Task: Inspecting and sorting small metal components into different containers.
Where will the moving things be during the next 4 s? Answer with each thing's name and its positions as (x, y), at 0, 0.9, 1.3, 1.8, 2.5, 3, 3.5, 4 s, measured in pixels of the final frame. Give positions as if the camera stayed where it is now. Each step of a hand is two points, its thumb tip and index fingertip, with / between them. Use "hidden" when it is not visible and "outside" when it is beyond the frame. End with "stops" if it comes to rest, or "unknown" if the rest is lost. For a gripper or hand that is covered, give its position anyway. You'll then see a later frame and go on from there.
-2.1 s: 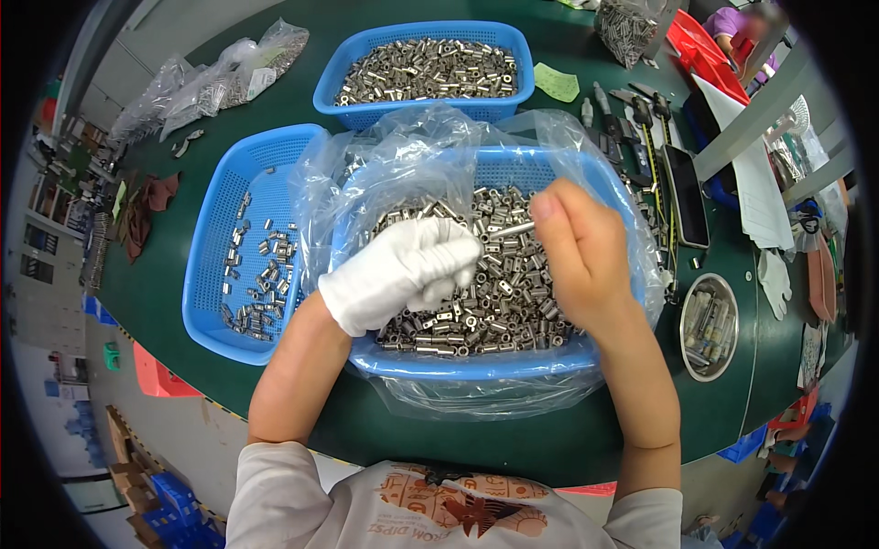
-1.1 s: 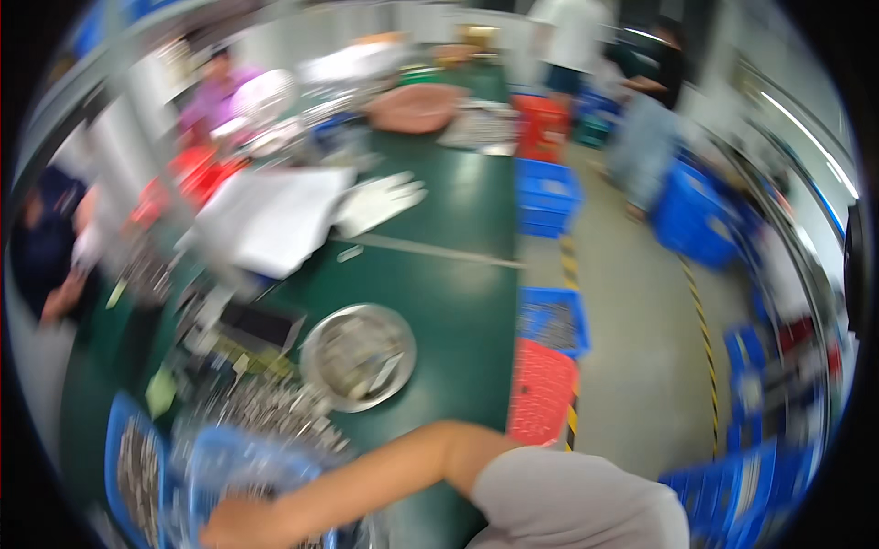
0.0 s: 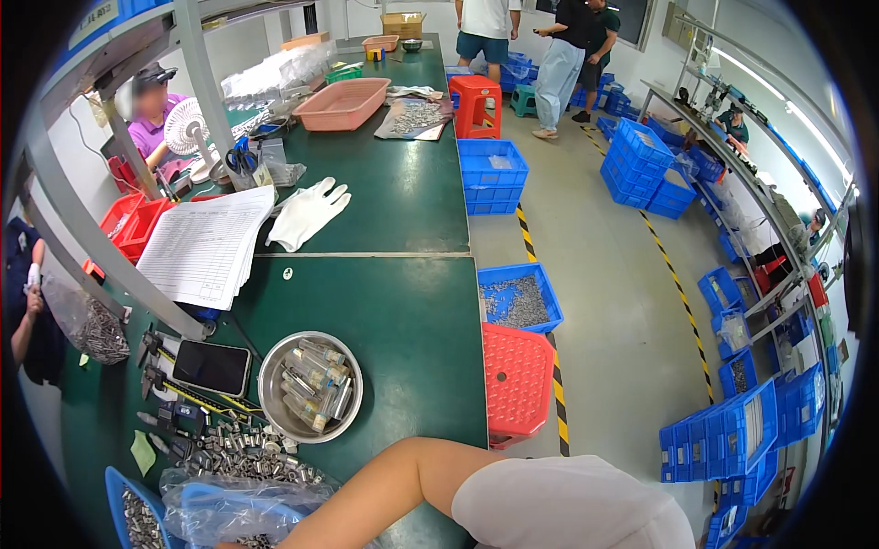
right hand: outside outside outside outside outside outside outside (204, 547)/(228, 542)

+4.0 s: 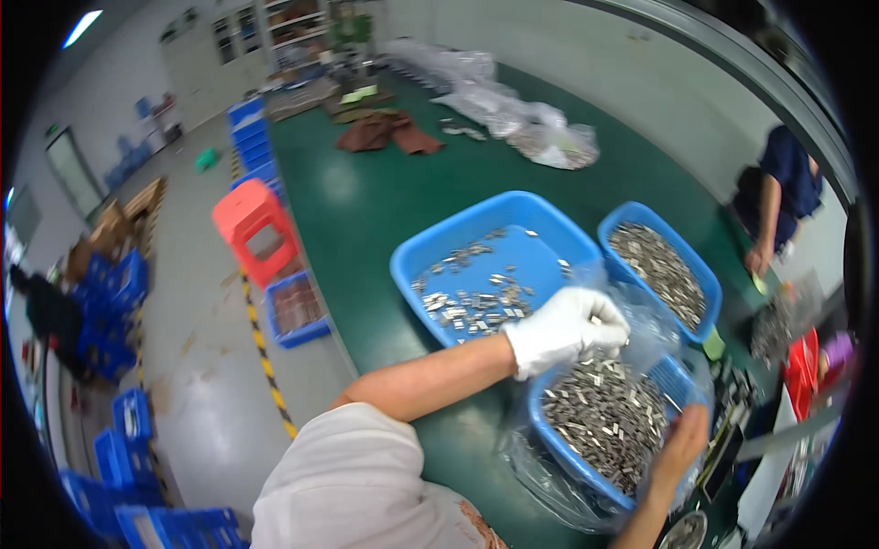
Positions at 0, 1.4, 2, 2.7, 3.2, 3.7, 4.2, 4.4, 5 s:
left hand: (628, 336)/(624, 335) (647, 398)/(647, 408) (638, 364)/(635, 381) (624, 357)/(623, 350) (617, 375)/(629, 362) (623, 364)/(627, 366) (623, 350)/(628, 345) (632, 344)/(634, 336) (637, 324)/(648, 324)
right hand: (695, 409)/(679, 425) (675, 418)/(667, 430) (638, 388)/(634, 388) (616, 358)/(623, 355) (612, 350)/(614, 349) (612, 362)/(625, 358) (637, 375)/(642, 374) (638, 366)/(641, 363) (644, 317)/(658, 295)

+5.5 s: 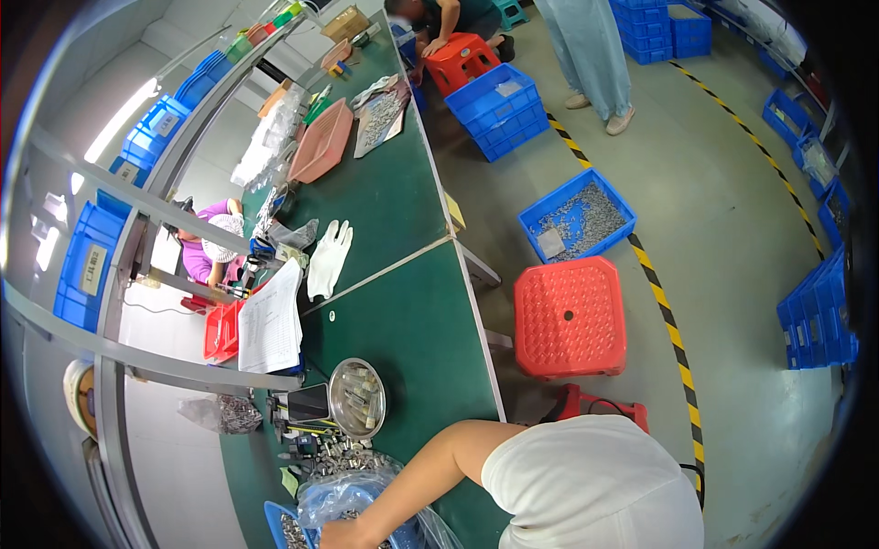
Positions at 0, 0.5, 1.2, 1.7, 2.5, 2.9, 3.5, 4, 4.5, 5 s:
steel pin gauge rod: hidden hidden hidden hidden hidden hidden (332, 536) outside (342, 548) hidden
right hand: outside outside outside outside outside outside/(349, 543) (323, 528)/(334, 534) (340, 538)/(343, 540) outside/(352, 540) outside

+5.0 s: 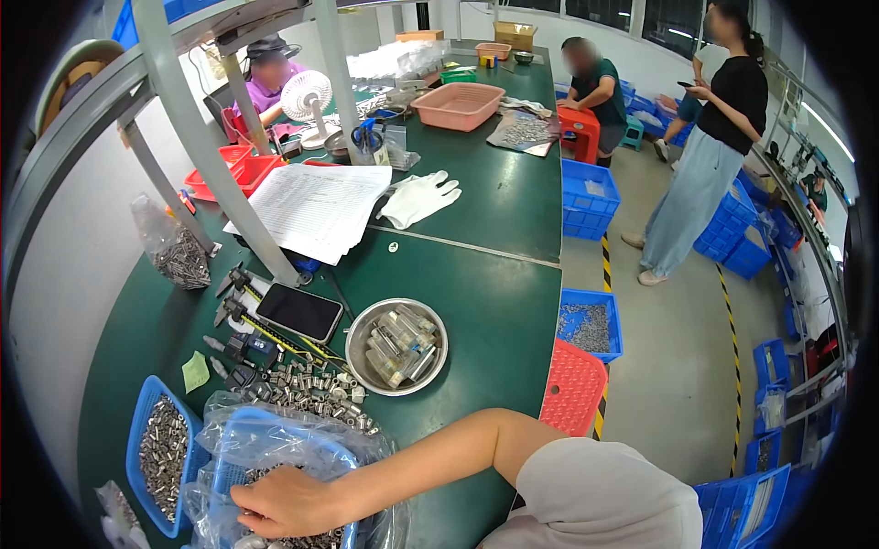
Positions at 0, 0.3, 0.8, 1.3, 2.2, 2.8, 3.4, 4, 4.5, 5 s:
left hand: outside/(262, 543) outside/(257, 544) outside/(262, 541) outside/(272, 547) outside (303, 536)/(292, 536) (269, 543)/(278, 547) (288, 548)/outside outside outside/(268, 547)
right hand: (247, 520)/(257, 508) (251, 530)/(256, 515) outside/(277, 534) (268, 542)/(283, 527) (259, 530)/(275, 518) (266, 537)/(279, 523) (261, 529)/(275, 516) (266, 532)/(280, 521) (260, 535)/(275, 525) outside/(261, 548)

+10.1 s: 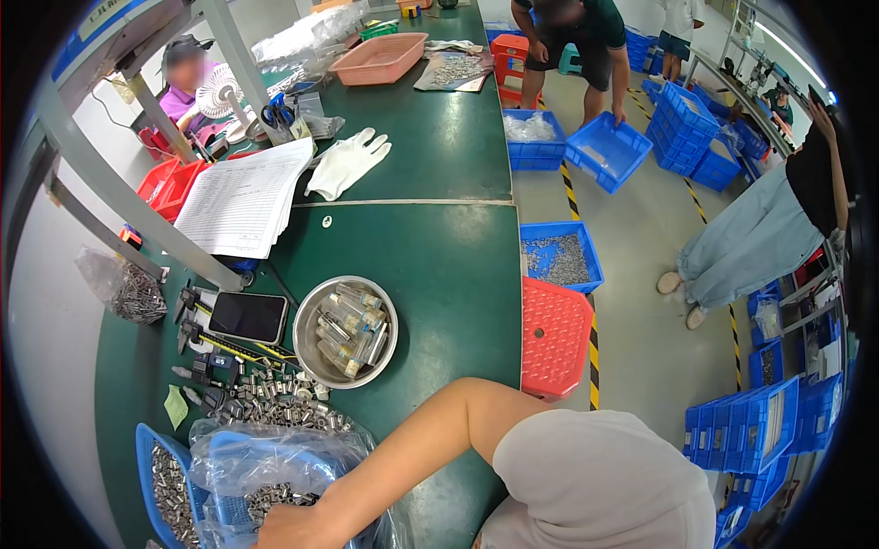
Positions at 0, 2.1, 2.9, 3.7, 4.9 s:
left hand: outside outside outside (312, 522)/(300, 526) outside
right hand: outside (259, 531)/(264, 519) unknown

